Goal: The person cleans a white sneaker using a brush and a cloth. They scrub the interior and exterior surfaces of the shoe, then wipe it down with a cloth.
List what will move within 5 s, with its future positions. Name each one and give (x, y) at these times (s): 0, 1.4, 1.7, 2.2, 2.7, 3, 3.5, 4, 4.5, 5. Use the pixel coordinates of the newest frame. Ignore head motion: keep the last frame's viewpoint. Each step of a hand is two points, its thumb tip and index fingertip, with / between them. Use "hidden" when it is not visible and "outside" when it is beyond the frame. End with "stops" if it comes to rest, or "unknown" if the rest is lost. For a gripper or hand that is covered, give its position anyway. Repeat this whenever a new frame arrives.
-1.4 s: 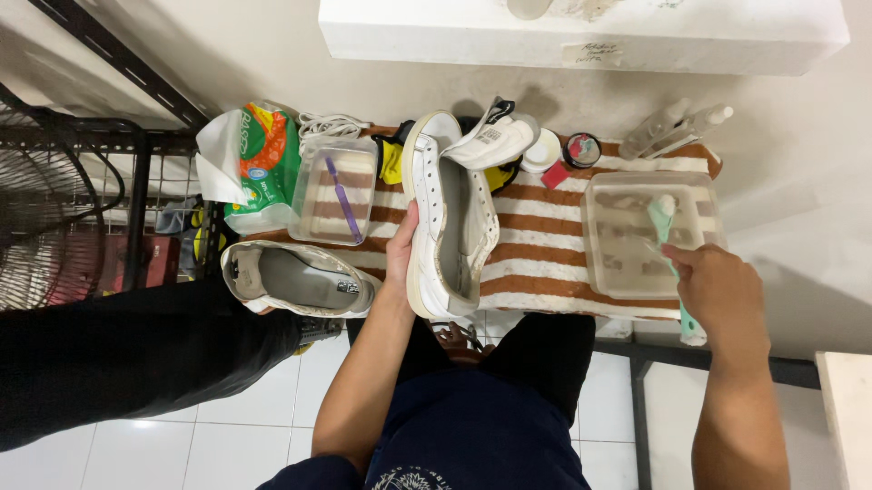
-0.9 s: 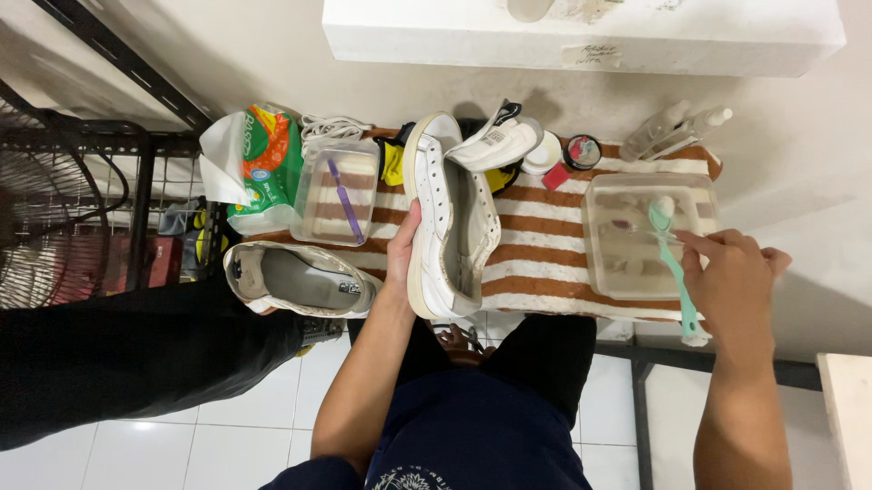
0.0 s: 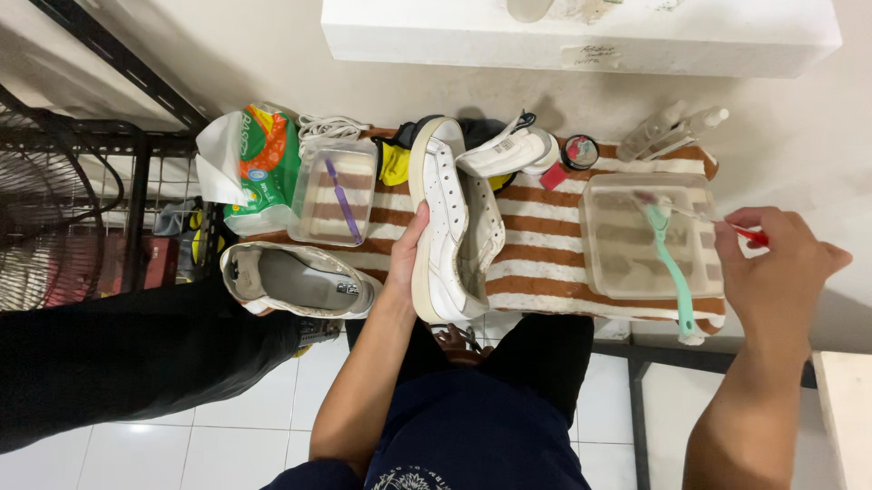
white sneaker with tongue pulled out: (454, 220) (465, 231) (467, 229) (458, 227) (457, 227) (458, 225) (462, 230) (463, 236) (464, 234) (471, 239)
clear toothbrush with red handle: (700, 218) (530, 239) (534, 230) (533, 238) (535, 231) (536, 236) (528, 243) (523, 251) (520, 257) (541, 209)
left hand: (427, 208)/(458, 201) (451, 211)/(471, 217) (450, 211)/(471, 216) (441, 208)/(462, 213) (443, 207)/(463, 212) (441, 205)/(460, 209) (450, 208)/(467, 214) (455, 213)/(468, 219) (455, 213)/(468, 219) (462, 216)/(478, 220)
right hand: (723, 227)/(731, 226) (535, 234)/(547, 236) (539, 220)/(552, 235) (551, 232)/(548, 229) (553, 228)/(556, 221) (547, 232)/(553, 228) (534, 243)/(539, 239) (528, 251)/(534, 245) (529, 257)/(532, 250) (543, 219)/(550, 225)

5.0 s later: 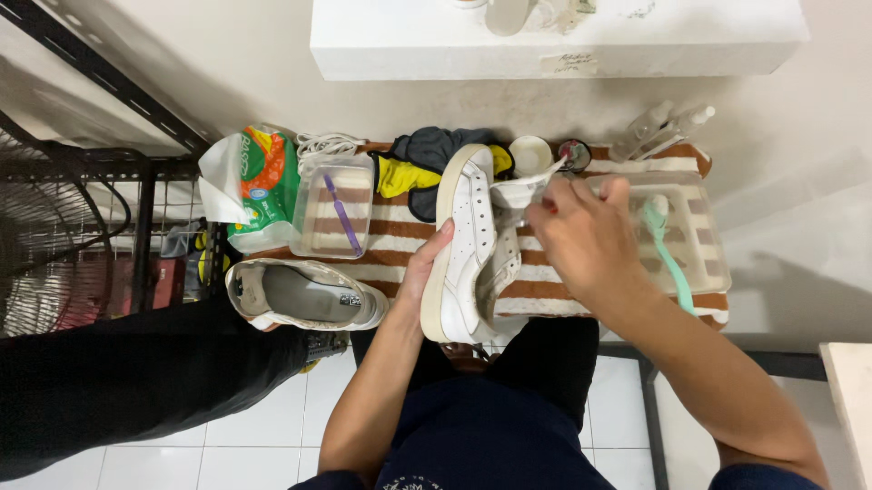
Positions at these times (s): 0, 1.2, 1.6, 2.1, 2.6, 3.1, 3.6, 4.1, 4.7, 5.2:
clear toothbrush with red handle: (534, 212) (541, 207) (531, 239) (549, 225) (544, 231) (545, 237) (550, 233) (557, 231) (574, 222) (584, 218)
left hand: (457, 223)/(473, 226) (457, 220)/(472, 224) (450, 220)/(466, 225) (437, 216)/(456, 218) (440, 208)/(461, 214) (442, 213)/(462, 216) (444, 214)/(467, 218) (454, 215)/(466, 214) (455, 229)/(475, 214) (456, 225)/(468, 216)
right hand: (537, 222)/(544, 227) (543, 213)/(555, 219) (535, 236)/(543, 243) (565, 221)/(563, 222) (556, 230)/(552, 229) (555, 234)/(557, 234) (564, 227)/(558, 231) (570, 228)/(569, 227) (588, 218)/(583, 215) (605, 222)/(600, 217)

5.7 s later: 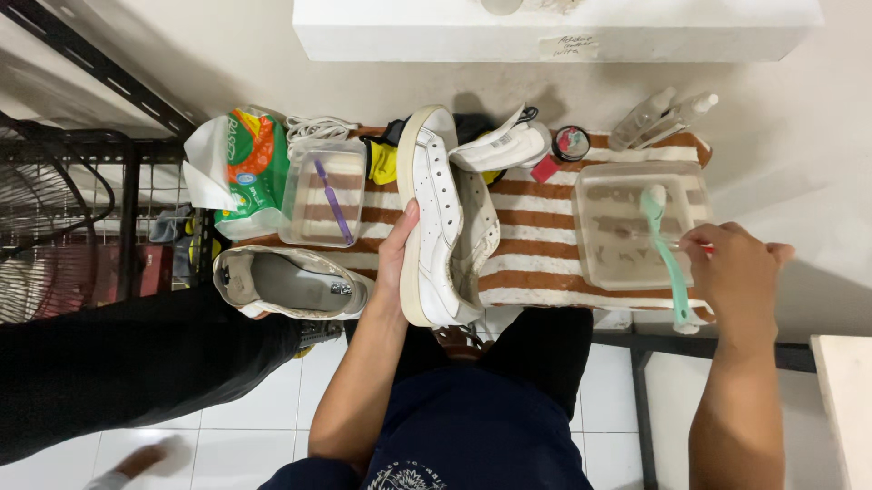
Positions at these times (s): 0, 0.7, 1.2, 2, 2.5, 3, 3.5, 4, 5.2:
white sneaker with tongue pulled out: (447, 218) (462, 224) (466, 236) (468, 232) (464, 228) (459, 227) (458, 228) (465, 230) (471, 235)
clear toothbrush with red handle: (670, 242) (648, 231) (540, 225) (536, 237) (537, 249) (555, 242) (566, 222) (553, 231) (543, 198)
left hand: (416, 206)/(445, 192) (441, 213)/(464, 202) (451, 222)/(476, 215) (452, 216)/(470, 210) (448, 213)/(462, 200) (446, 209)/(459, 203) (446, 207)/(460, 204) (449, 214)/(464, 205) (456, 212)/(473, 217)
right hand: (705, 245)/(682, 252) (667, 231)/(677, 230) (542, 224)/(543, 228) (540, 242)/(548, 240) (534, 249)/(542, 250) (560, 238)/(559, 237) (582, 220)/(582, 217) (561, 228)/(563, 232) (554, 206)/(555, 204)

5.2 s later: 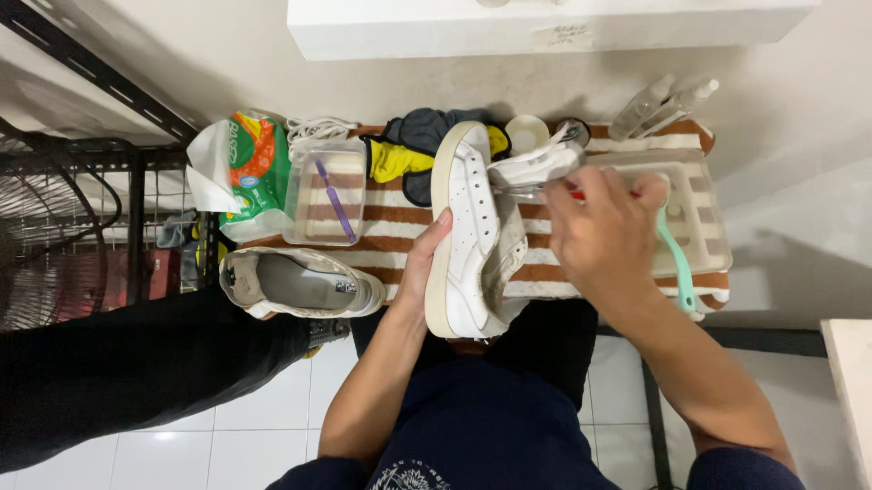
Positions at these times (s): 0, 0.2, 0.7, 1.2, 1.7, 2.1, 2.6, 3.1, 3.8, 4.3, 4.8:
clear toothbrush with red handle: (542, 192) (538, 201) (535, 226) (547, 216) (540, 240) (564, 203) (568, 205) (571, 205) (547, 199) (542, 216) (554, 181)
left hand: (456, 208)/(473, 213) (455, 207)/(472, 213) (450, 208)/(467, 213) (444, 210)/(464, 212) (443, 213)/(470, 206) (436, 212)/(463, 199) (435, 212)/(462, 199) (436, 212)/(465, 203) (461, 215)/(477, 215) (454, 212)/(470, 214) (456, 208)/(472, 211)
right hand: (554, 200)/(555, 198) (550, 207)/(555, 207) (546, 219)/(556, 221) (560, 212)/(559, 214) (544, 236)/(552, 240) (585, 192)/(582, 201) (590, 199)/(594, 200) (589, 199)/(588, 201) (551, 195)/(561, 198) (549, 215)/(553, 212) (561, 183)/(572, 184)

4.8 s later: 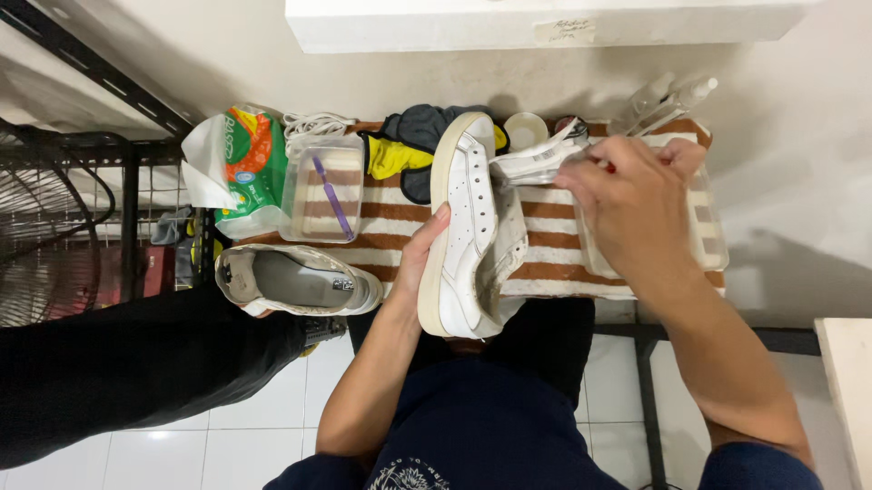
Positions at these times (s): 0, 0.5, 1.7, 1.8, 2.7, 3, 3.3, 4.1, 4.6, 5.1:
clear toothbrush with red handle: (555, 178) (534, 236) (574, 182) (551, 218) (578, 205) (577, 204) (567, 224) (564, 193) (583, 188) (577, 211)
left hand: (456, 205)/(472, 208) (454, 205)/(471, 209) (441, 215)/(470, 204) stops
right hand: (561, 181)/(572, 182) (540, 231)/(558, 240) (585, 170)/(584, 180) (557, 223)/(553, 213) (593, 203)/(594, 194) (587, 216)/(588, 207) (581, 224)/(580, 219) (586, 180)/(569, 200) (599, 178)/(602, 186) (587, 212)/(585, 201)

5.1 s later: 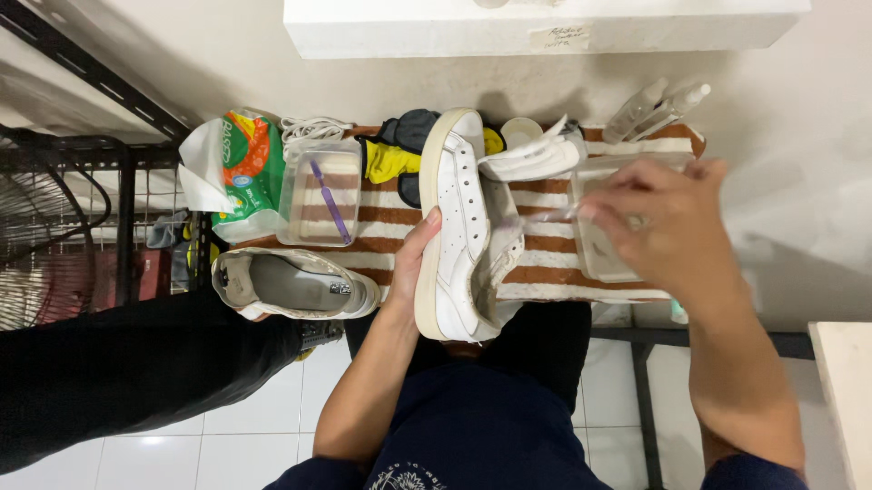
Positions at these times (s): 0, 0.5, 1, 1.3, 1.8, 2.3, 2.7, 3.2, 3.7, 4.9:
white sneaker with tongue pulled out: (463, 226) (468, 230) (469, 231) (468, 233) (457, 225) (449, 219) (438, 213) (432, 210) (460, 211) (453, 209)
clear toothbrush with red handle: (572, 212) (538, 237) (535, 242) (538, 239) (548, 234) (665, 195) (658, 233) (702, 218) (534, 273) (535, 271)
left hand: (439, 216)/(469, 208) (450, 217)/(475, 207) (454, 219)/(478, 209) (452, 218)/(479, 211) (436, 212)/(468, 200) (415, 208)/(448, 198) (402, 209)/(435, 200) (392, 201)/(431, 191) (432, 199)/(457, 195) (424, 200)/(427, 201)
right hand: (582, 214)/(580, 203) (547, 238)/(543, 246) (549, 241)/(544, 254) (570, 221)/(552, 245) (557, 241)/(551, 242) (679, 194)/(677, 200) (676, 232)/(663, 241) (730, 216)/(720, 216) (540, 264)/(543, 278) (549, 261)/(547, 280)

